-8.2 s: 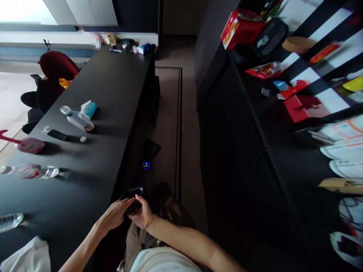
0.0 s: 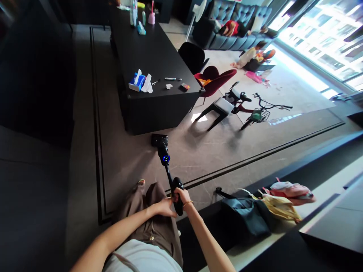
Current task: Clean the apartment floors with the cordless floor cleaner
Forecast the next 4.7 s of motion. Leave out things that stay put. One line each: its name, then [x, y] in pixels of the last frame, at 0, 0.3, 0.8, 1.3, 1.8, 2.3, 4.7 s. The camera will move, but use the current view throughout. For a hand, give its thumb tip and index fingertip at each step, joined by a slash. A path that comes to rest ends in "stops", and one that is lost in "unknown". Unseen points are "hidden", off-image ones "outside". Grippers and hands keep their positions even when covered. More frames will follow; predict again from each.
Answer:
black cordless floor cleaner: [165, 159] [170, 141] [184, 124] [180, 112] [165, 109] [126, 112] [156, 101]
left hand: [176, 219]/[178, 205] [179, 182]/[180, 171] [185, 149]/[186, 146] [167, 130]/[172, 129] [141, 124]/[145, 123] [81, 131]/[91, 133] [129, 110]/[134, 110]
right hand: [174, 192]/[177, 195] [181, 160]/[184, 166] [191, 135]/[193, 141] [180, 121]/[180, 127] [151, 116]/[150, 120] [98, 123]/[97, 127] [139, 105]/[137, 107]

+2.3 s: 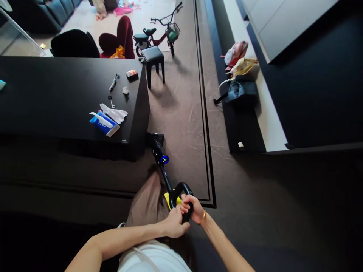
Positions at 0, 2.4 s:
black cordless floor cleaner: [162, 159] [149, 118]
left hand: [189, 225]/[188, 212] [152, 155]/[151, 149]
right hand: [185, 200]/[189, 202] [150, 140]/[153, 144]

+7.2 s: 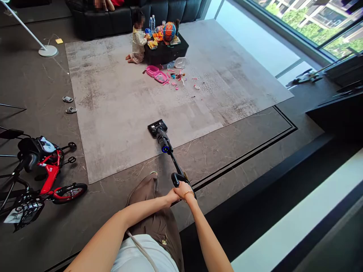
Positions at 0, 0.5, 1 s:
black cordless floor cleaner: [166, 148] [169, 163] [179, 210]
right hand: [176, 189]/[176, 188] [186, 210]/[187, 211] outside

